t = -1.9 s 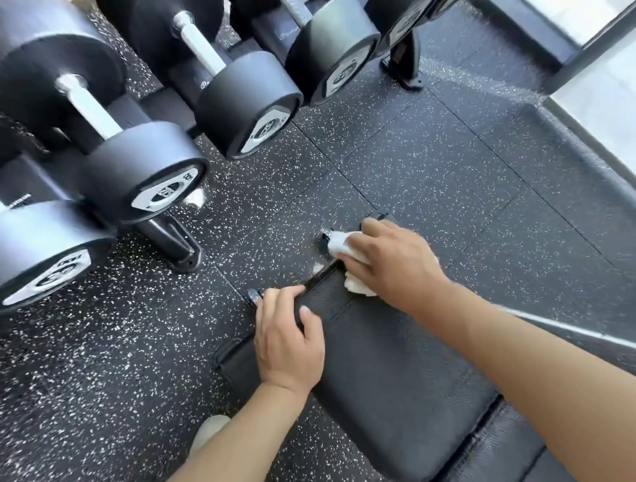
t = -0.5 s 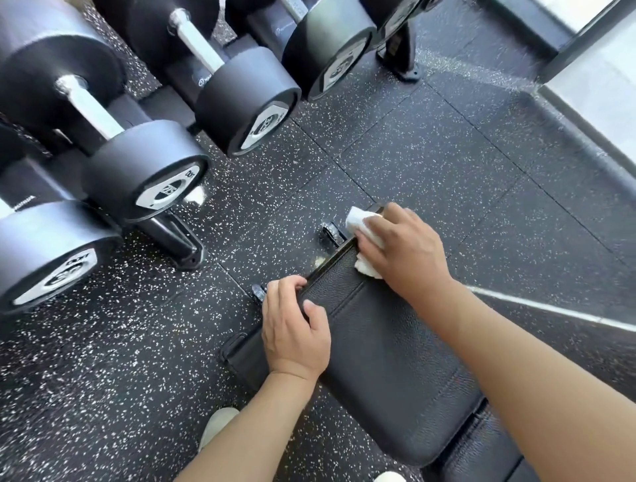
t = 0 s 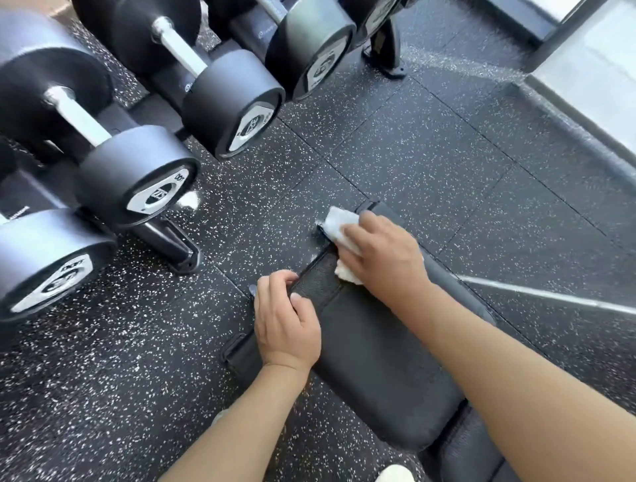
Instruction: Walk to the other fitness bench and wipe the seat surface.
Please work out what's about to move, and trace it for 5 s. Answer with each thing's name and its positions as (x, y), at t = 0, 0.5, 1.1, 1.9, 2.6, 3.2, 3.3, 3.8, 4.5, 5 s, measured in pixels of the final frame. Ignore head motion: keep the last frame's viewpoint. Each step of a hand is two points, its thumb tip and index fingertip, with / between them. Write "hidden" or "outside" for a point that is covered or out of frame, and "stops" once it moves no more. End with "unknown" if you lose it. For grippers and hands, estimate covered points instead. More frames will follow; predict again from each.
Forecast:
white cleaning cloth: (344, 237) (324, 286) (344, 289) (445, 297) (422, 294) (476, 293) (448, 304) (465, 282) (479, 297) (483, 320)
left hand: (295, 298)/(298, 279) (294, 298)/(299, 283) (300, 298)/(301, 272) (344, 298)/(350, 257) (351, 299)/(354, 255) (348, 296)/(355, 252) (348, 297)/(354, 254) (349, 300)/(355, 259) (369, 282)/(379, 254) (385, 254)/(379, 223)
right hand: (342, 242)/(358, 244) (326, 298)/(335, 293) (353, 306)/(355, 296) (447, 311)/(450, 301) (425, 313)/(428, 299) (477, 296)/(477, 305) (447, 319)/(451, 312) (464, 288)/(471, 292) (476, 299)/(481, 301) (480, 329)/(482, 328)

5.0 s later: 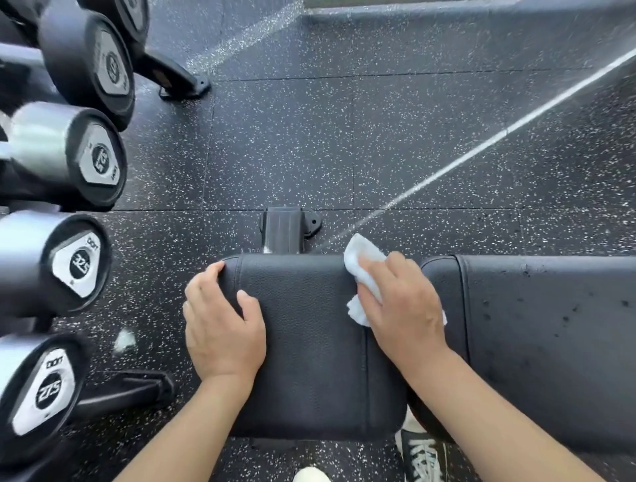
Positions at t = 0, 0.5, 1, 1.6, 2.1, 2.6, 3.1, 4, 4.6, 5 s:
white cleaning cloth: (365, 271) (231, 254) (282, 255) (339, 252) (261, 247) (349, 235) (350, 260) (375, 293) (378, 305) (353, 432)
left hand: (241, 292)/(220, 267) (240, 295)/(217, 265) (240, 295)/(217, 267) (240, 294)/(215, 265) (244, 294)/(221, 265) (242, 293)/(219, 265) (242, 293)/(223, 262) (303, 345)/(332, 304) (304, 342)/(335, 303) (304, 343)/(335, 308)
right hand: (366, 282)/(370, 277) (225, 232)/(238, 243) (275, 240)/(289, 250) (333, 237)/(350, 256) (256, 232)/(274, 244) (352, 220)/(361, 236) (349, 258)/(361, 272) (371, 301)/(380, 297) (370, 313)/(379, 311) (331, 435)/(349, 437)

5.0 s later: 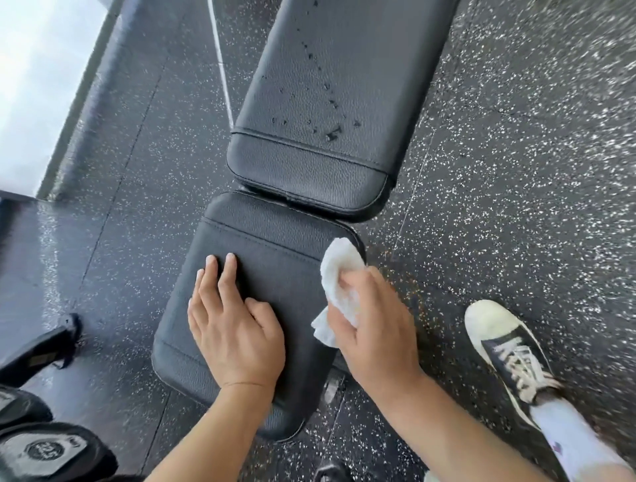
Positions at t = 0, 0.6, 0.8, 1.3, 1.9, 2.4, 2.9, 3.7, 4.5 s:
white cleaning cloth: (340, 283) (361, 262) (341, 354) (250, 242) (182, 227) (215, 346) (181, 411) (177, 285) (310, 237)
left hand: (247, 301)/(228, 259) (248, 302)/(229, 262) (246, 302)/(228, 264) (248, 303)/(226, 265) (251, 301)/(224, 268) (264, 414)/(253, 382) outside/(264, 479) (242, 467)/(222, 437) (242, 217)/(218, 193)
right hand: (335, 306)/(343, 289) (366, 252)/(372, 255) (332, 352)/(343, 352) (248, 249)/(249, 236) (161, 222)/(184, 217) (219, 357)/(218, 345) (191, 414)/(187, 403) (168, 294)/(173, 270) (313, 243)/(315, 235)

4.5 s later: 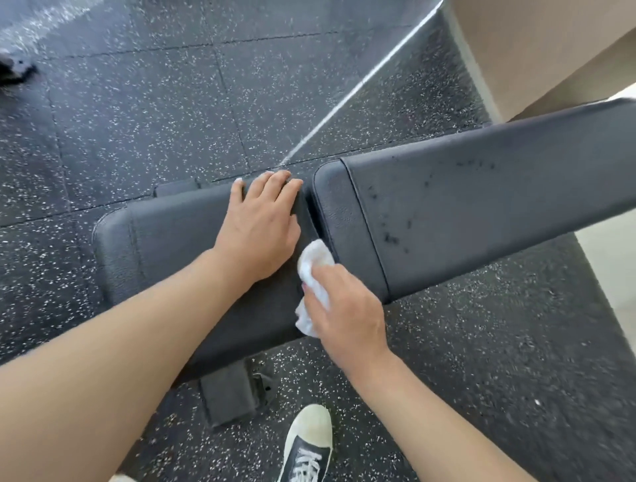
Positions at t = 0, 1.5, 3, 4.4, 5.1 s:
white cleaning cloth: (315, 280) (380, 174) (508, 210) (454, 187) (428, 139)
left hand: (290, 215)/(293, 181) (301, 211)/(298, 187) (352, 171)/(334, 158) (351, 175)/(331, 160) (352, 176)/(332, 163)
right hand: (313, 285)/(319, 282) (374, 179)/(380, 175) (511, 211)/(508, 210) (460, 192)/(454, 188) (430, 144)/(431, 146)

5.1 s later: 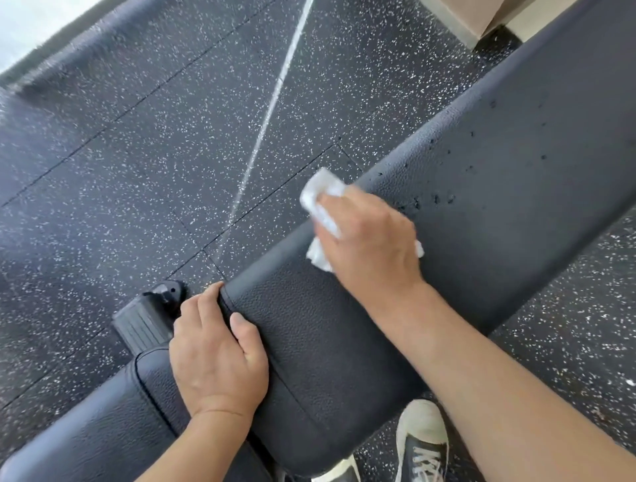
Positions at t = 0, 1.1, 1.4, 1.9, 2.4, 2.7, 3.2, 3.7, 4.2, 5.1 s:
white cleaning cloth: (324, 210) (422, 292) (266, 305) (243, 264) (407, 168) (281, 308) (453, 257) (412, 296) (348, 376) (403, 272)
left hand: (239, 313)/(219, 289) (236, 312)/(216, 287) (234, 313)/(217, 288) (235, 314)/(220, 295) (234, 314)/(218, 288) (231, 315)/(216, 288) (233, 317)/(214, 289) (257, 320)/(245, 272) (320, 238)/(309, 216) (352, 168)/(347, 198)
right hand: (330, 216)/(333, 216) (427, 293)/(418, 287) (256, 307)/(277, 309) (230, 254)/(256, 263) (407, 163)/(424, 173) (284, 316)/(292, 306) (446, 260)/(459, 266) (425, 300)/(420, 287) (360, 391)/(367, 387) (407, 296)/(415, 288)

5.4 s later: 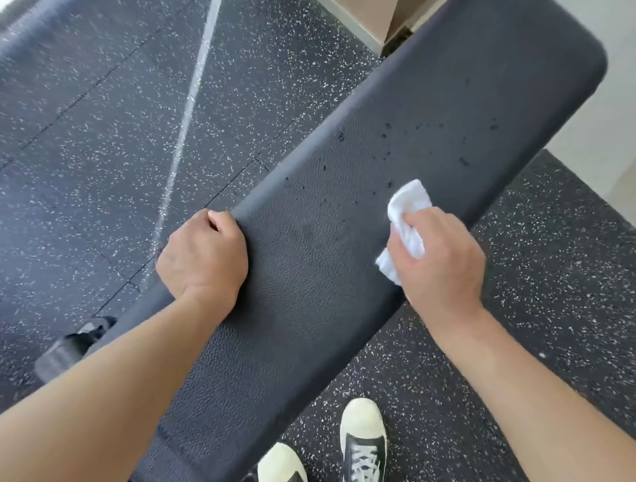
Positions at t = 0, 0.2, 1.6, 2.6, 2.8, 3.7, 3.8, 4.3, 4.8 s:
white cleaning cloth: (407, 225) (302, 222) (413, 210) (285, 212) (282, 293) (324, 301) (401, 221) (237, 346) (407, 174)
right hand: (405, 225)/(414, 231) (301, 232)/(310, 236) (407, 203)/(417, 210) (289, 225)/(292, 227) (285, 297)/(294, 303) (336, 305)/(319, 286) (398, 223)/(402, 214) (253, 356)/(238, 347) (398, 184)/(410, 188)

